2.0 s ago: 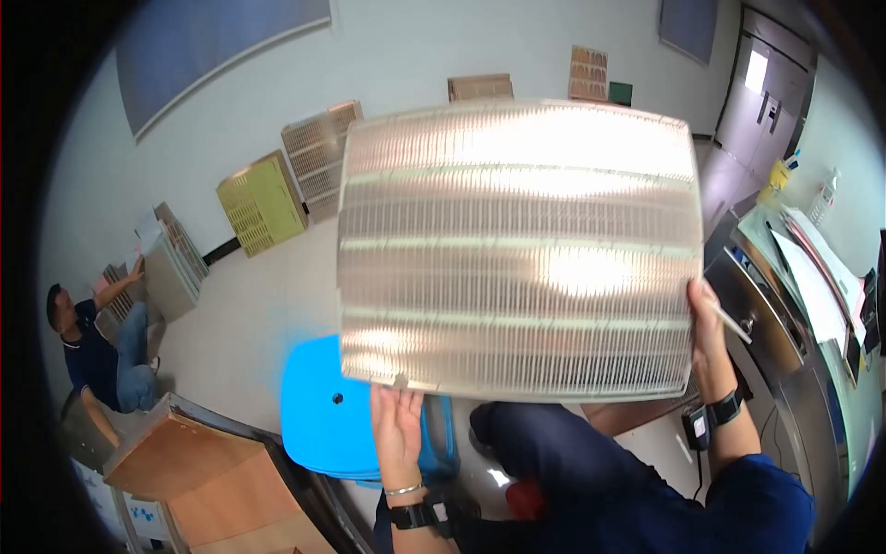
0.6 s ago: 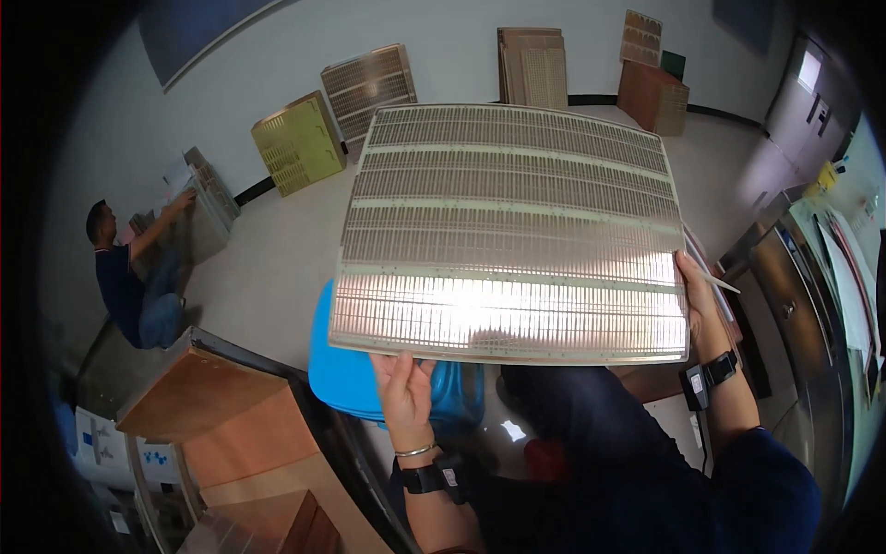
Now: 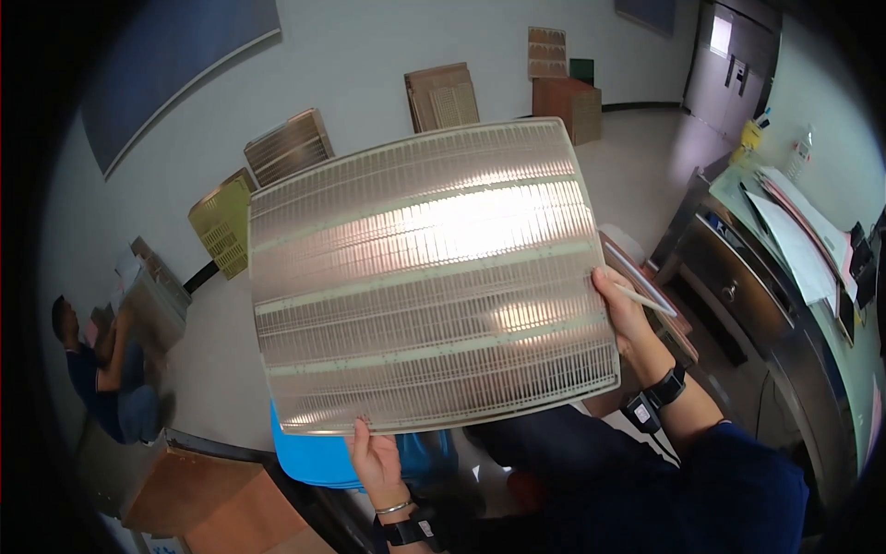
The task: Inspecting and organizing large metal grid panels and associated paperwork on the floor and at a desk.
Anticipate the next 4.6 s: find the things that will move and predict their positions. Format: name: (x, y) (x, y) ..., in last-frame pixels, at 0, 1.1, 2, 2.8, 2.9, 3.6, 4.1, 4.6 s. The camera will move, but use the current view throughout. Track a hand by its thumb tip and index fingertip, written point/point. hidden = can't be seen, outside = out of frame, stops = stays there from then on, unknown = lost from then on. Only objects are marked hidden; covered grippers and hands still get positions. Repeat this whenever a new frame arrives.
copper grid panel: (432, 270) (525, 254) (572, 323) (686, 163) stops
white pen-shaped tool: (641, 299) (701, 286) (626, 361) (750, 246) (796, 230) (837, 241) (838, 239) (826, 232)
bunch of sleeved white and pink documents: (810, 222) (810, 222) (810, 222) (810, 222) (810, 222) (802, 211) (802, 209) (790, 203)
left hand: (358, 421)/(348, 397) (393, 391)/(417, 399) (434, 387)/(443, 387) (494, 292)/(502, 301) (518, 242)/(525, 257) (748, 169)/(753, 183) (788, 206)/(777, 223) (805, 210)/(797, 218)
right hand: (597, 266)/(576, 265) (662, 247)/(641, 254) (617, 340)/(625, 338) (732, 241)/(730, 207) (782, 230)/(789, 198) (820, 220)/(819, 236) (821, 214)/(818, 234) (812, 217)/(811, 225)

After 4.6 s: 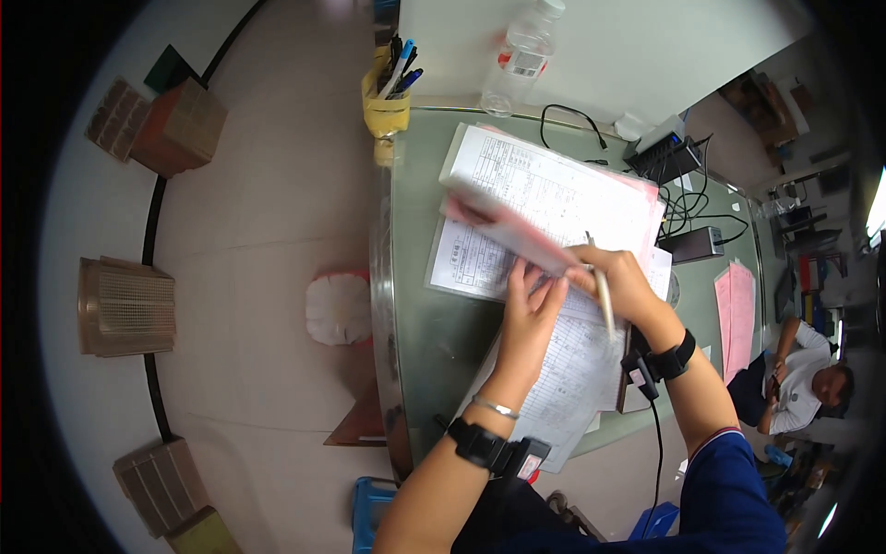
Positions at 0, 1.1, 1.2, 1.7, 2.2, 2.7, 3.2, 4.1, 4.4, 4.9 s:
white pen-shaped tool: (602, 291) (606, 292) (598, 299) (572, 309) (576, 312) (618, 283) (617, 285) (582, 300) (583, 304) (592, 281)
bunch of sleeved white and pink documents: (519, 233) (527, 220) (520, 234) (540, 215) (535, 217) (532, 211) (531, 208) (544, 210) (543, 211) (525, 206)
left hand: (554, 282)/(538, 262) (527, 294)/(536, 281) (525, 291)/(533, 278) (497, 313)/(474, 297) (445, 297)/(427, 277) (453, 305)/(435, 284) (495, 298)/(473, 278) (538, 290)/(521, 267) (545, 290)/(532, 260) (495, 308)/(476, 288)
right hand: (570, 275)/(570, 256) (578, 257)/(575, 257) (568, 276)/(568, 260) (547, 307)/(553, 270) (550, 308)/(555, 277) (582, 251)/(584, 261) (581, 255)/(590, 272) (552, 301)/(564, 266) (556, 299)/(562, 264) (575, 270)/(575, 234)

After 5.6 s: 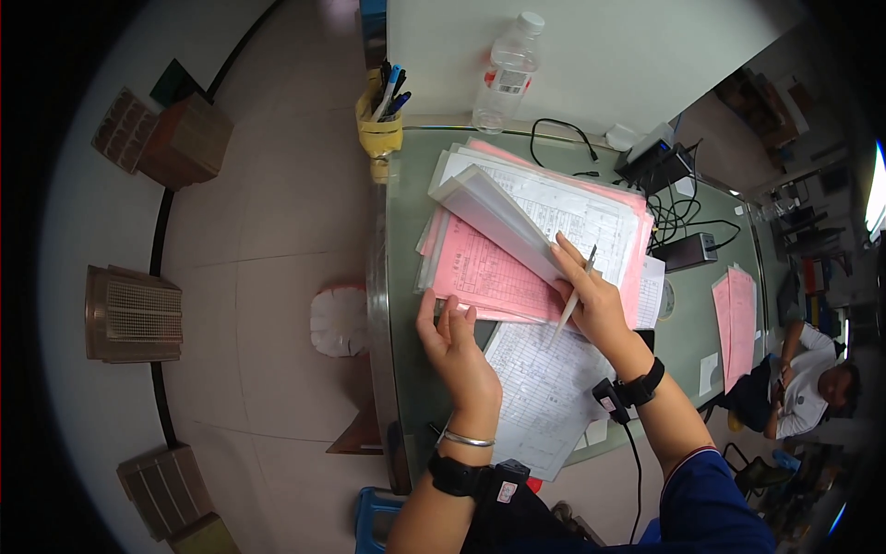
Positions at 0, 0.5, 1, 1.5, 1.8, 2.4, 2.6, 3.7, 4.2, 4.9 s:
copper grid panel: (360, 435) (360, 435) (360, 435) (360, 435) (360, 435) (360, 435) (387, 452) (340, 529) outside outside
white pen-shaped tool: (573, 298) (571, 298) (585, 304) (472, 510) (440, 536) (421, 470) (431, 455) (458, 513) (441, 507) (433, 523)
pink form in plastic sleeve: (501, 273) (495, 270) (426, 313) (318, 526) (372, 547) (389, 551) outside outside stops
bunch of sleeved white and pink documents: (509, 224) (509, 224) (543, 219) (551, 276) (551, 276) (551, 276) (551, 276) (551, 276) hidden hidden
left hand: (456, 311)/(435, 290) (462, 291)/(443, 276) (383, 393)/(387, 372) outside/(305, 553) outside outside outside (447, 550)/(437, 544) outside outside
right hand: (559, 285)/(554, 248) (560, 284)/(554, 247) (581, 286)/(566, 256) (439, 484)/(415, 474) (418, 524)/(402, 523) (411, 463)/(394, 465) (421, 446)/(403, 449) (415, 530)/(413, 523) (417, 525)/(407, 532) (411, 541)/(398, 542)

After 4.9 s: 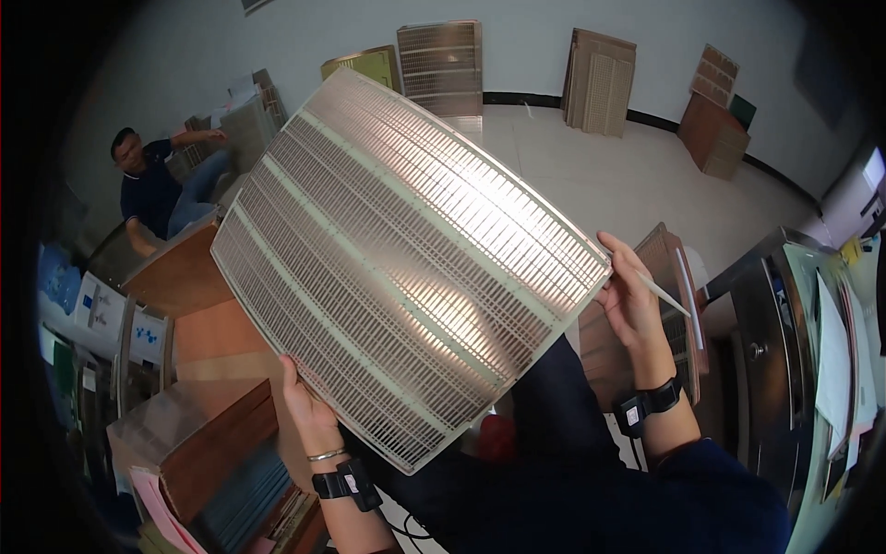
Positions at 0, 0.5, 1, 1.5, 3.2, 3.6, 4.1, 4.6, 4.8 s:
copper grid panel: (401, 263) (407, 279) (405, 275) (416, 262) (406, 207) (390, 27) (453, 144) (485, 156) (461, 161)
white pen-shaped tool: (659, 291) (649, 281) (644, 281) (632, 245) (659, 227) (694, 86) (696, 97) (698, 107) (674, 120)
left hand: (284, 353)/(302, 338) (282, 345)/(304, 325) (287, 336)/(313, 313) (301, 368)/(328, 345) (253, 344)/(266, 317) (214, 139)/(222, 132) (261, 164)/(269, 150) (282, 229)/(320, 222) (294, 258)/(313, 255)
right hand: (621, 251)/(598, 236) (609, 256)/(597, 240) (609, 264)/(598, 248) (596, 223)/(580, 227) (621, 179)/(603, 167) (677, 55)/(668, 42) (629, 92)/(604, 80) (642, 71)/(621, 47) (623, 92)/(595, 81)

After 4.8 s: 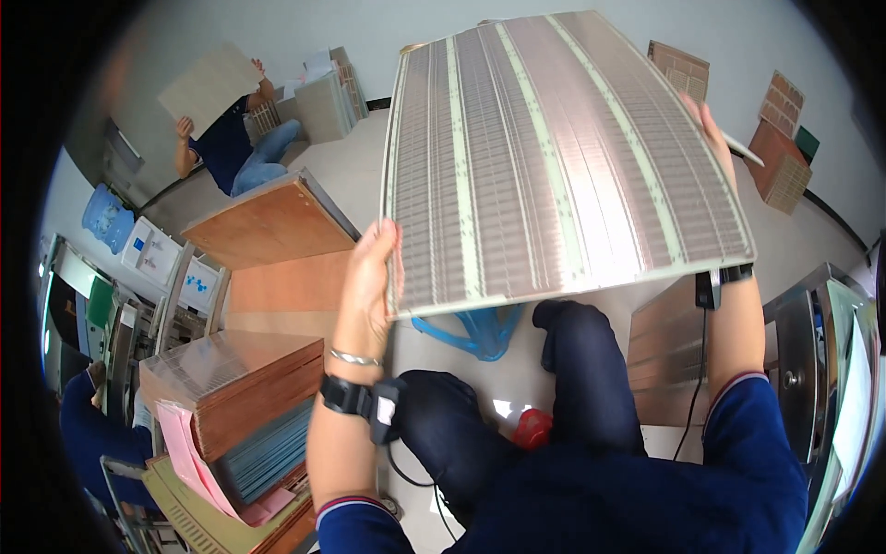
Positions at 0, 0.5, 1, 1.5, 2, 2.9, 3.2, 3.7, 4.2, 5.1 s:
copper grid panel: (547, 159) (486, 198) (500, 200) (516, 200) (488, 210) (412, 284) (413, 285) (448, 268) (448, 253) (413, 247)
white pen-shaped tool: (738, 147) (699, 251) (709, 255) (698, 261) (670, 267) (694, 252) (690, 263) (682, 282) (678, 294) (663, 235)
left hand: (382, 226)/(401, 226) (383, 279)/(406, 269) (379, 288)/(404, 284) (375, 307)/(396, 303) (329, 321)/(365, 306) (352, 374)/(362, 360) (343, 378)/(352, 364) (331, 393)/(338, 381) (328, 401)/(335, 392) (305, 390)/(317, 385)
right hand: (696, 115)/(671, 101) (659, 224)/(641, 217) (677, 223)/(648, 217) (667, 226)/(629, 219) (627, 244)/(610, 237) (655, 211)/(640, 202) (653, 225)/(639, 215) (643, 262)/(630, 241) (637, 287)/(618, 267) (627, 200)/(613, 200)

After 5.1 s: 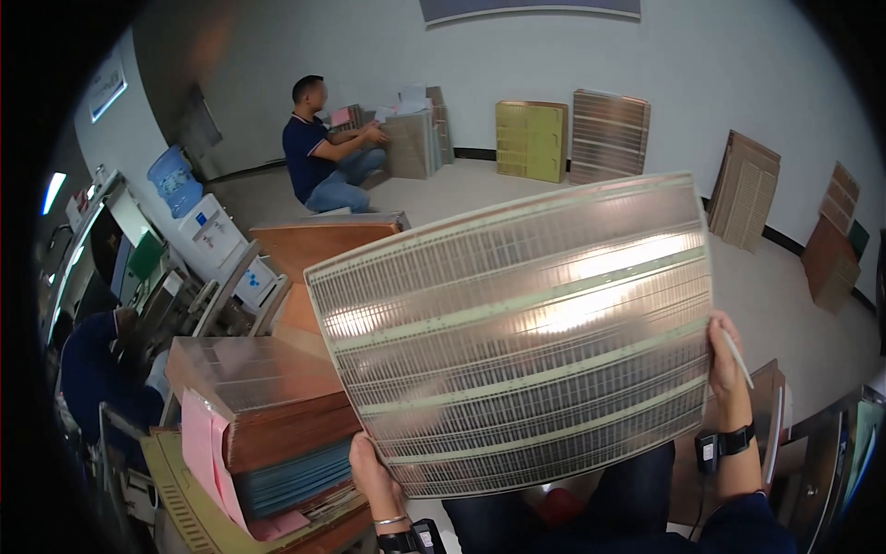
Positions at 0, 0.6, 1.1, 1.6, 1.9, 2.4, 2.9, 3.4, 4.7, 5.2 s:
copper grid panel: (526, 339) (593, 402) (580, 400) (433, 279) (337, 261) (262, 384) hidden hidden hidden hidden
white pen-shaped tool: (737, 357) (758, 346) (772, 337) (681, 305) (477, 297) (348, 382) (632, 400) (741, 479) hidden hidden
stack of copper grid panels: (726, 444) (726, 444) (726, 444) (726, 444) (726, 444) (726, 444) (726, 444) (726, 444) (654, 446) (659, 431)
left hand: (361, 434)/(375, 432) (391, 366)/(403, 348) (403, 405)/(419, 383) (422, 406)/(444, 387) (456, 465)/(469, 451) (415, 471)/(427, 463) (506, 426)/(520, 422) (687, 406)/(693, 410) (689, 373)/(686, 374) (683, 360)/(677, 352)
right hand: (714, 320)/(700, 318) (768, 359)/(757, 347) (746, 316)/(730, 316) (621, 268)/(602, 259) (446, 266)/(443, 275) (320, 372)/(317, 360) (628, 376)/(627, 356) (749, 474)/(760, 457) (644, 519)/(626, 524) (653, 503)/(640, 498)

